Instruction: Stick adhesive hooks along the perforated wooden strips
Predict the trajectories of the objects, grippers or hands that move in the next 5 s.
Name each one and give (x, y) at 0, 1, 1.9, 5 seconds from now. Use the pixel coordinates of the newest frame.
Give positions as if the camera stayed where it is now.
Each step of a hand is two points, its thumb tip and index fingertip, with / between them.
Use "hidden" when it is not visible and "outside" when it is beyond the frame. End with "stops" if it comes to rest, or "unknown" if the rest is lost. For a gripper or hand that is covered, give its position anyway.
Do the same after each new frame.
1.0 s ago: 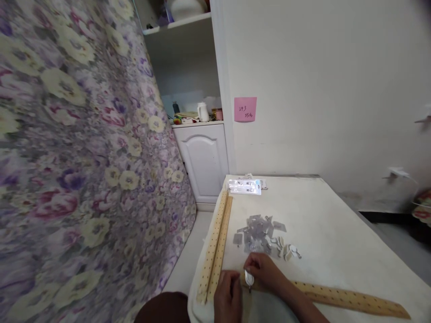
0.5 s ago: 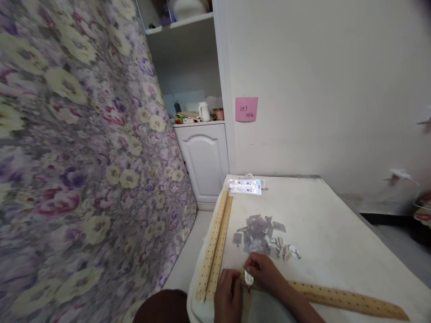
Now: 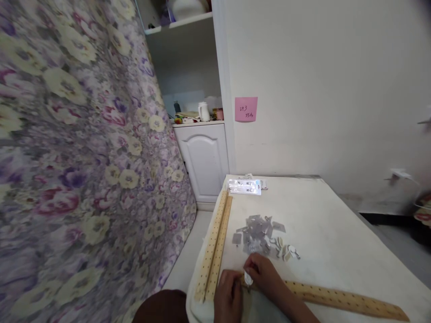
white adhesive hook: (292, 250) (292, 250) (292, 250) (276, 302)
right hand: (250, 270)/(247, 273) (256, 273)/(253, 272) (253, 280)/(253, 275) (285, 300)/(293, 311)

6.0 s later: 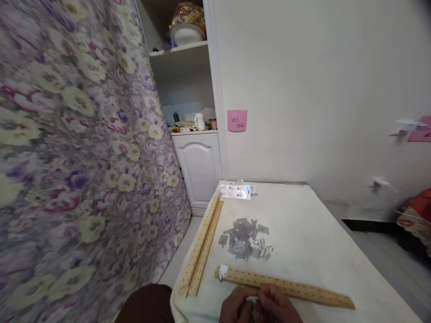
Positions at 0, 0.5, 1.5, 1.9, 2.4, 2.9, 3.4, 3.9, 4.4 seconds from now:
white adhesive hook: (253, 301) (254, 301) (252, 294) (253, 299) (248, 288) (241, 278) stops
left hand: (253, 302)/(260, 302) (252, 303)/(257, 299) (254, 296)/(252, 305) (255, 298)/(247, 306) (244, 288)/(252, 305) (239, 288)/(243, 296) (243, 292)/(245, 294) (244, 292)/(245, 290) (243, 290)/(245, 289)
right hand: (260, 294)/(262, 302) (260, 296)/(263, 301) (253, 298)/(254, 296) (251, 301)/(258, 303) (247, 282)/(249, 284) (245, 273)/(244, 274) (247, 270)/(245, 273) stops

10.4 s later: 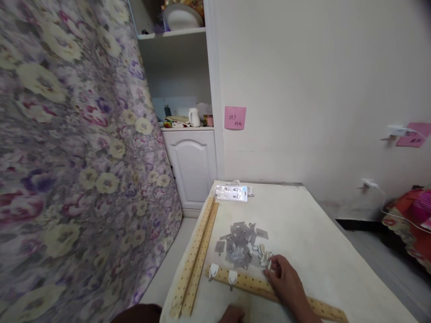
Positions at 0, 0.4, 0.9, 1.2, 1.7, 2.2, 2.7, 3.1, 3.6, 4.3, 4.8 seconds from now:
white adhesive hook: (269, 264) (267, 285) (267, 302) (266, 312) (265, 319) (255, 307) (256, 311) (262, 314) (258, 293) (251, 285) (251, 285)
right hand: (269, 270)/(271, 265) (268, 296)/(266, 283) (270, 313)/(268, 298) outside/(263, 305) outside/(260, 309) outside/(260, 313) (268, 320)/(263, 310) (261, 315)/(262, 312) (260, 288)/(261, 287) (257, 276)/(254, 279) (257, 276)/(254, 280)

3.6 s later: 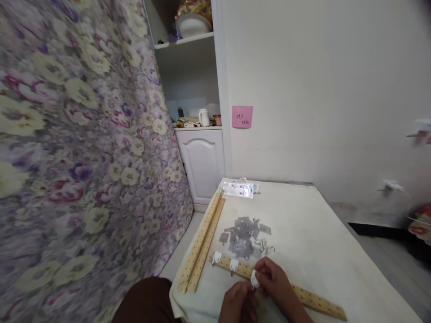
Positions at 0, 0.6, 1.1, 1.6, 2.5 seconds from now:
white adhesive hook: (255, 279) (249, 272) stops
right hand: (256, 274)/(258, 274) (255, 265)/(252, 267) stops

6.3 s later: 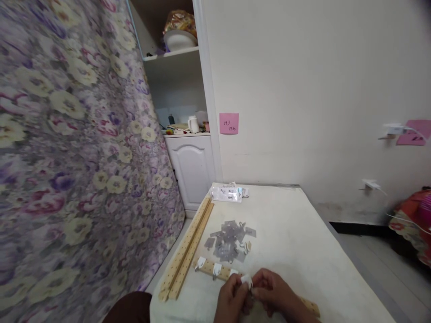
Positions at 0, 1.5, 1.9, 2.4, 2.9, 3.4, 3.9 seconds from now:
left hand: (249, 281)/(248, 291) (254, 285)/(253, 299) (254, 284)/(253, 298) (254, 283)/(254, 297) (255, 284)/(254, 297) (258, 289)/(254, 298) (259, 298)/(254, 299)
right hand: (252, 291)/(254, 287) (256, 276)/(254, 280) (256, 275)/(254, 281) (257, 280)/(256, 280) (257, 282)/(256, 281) (257, 284)/(256, 279) (263, 263)/(262, 265)

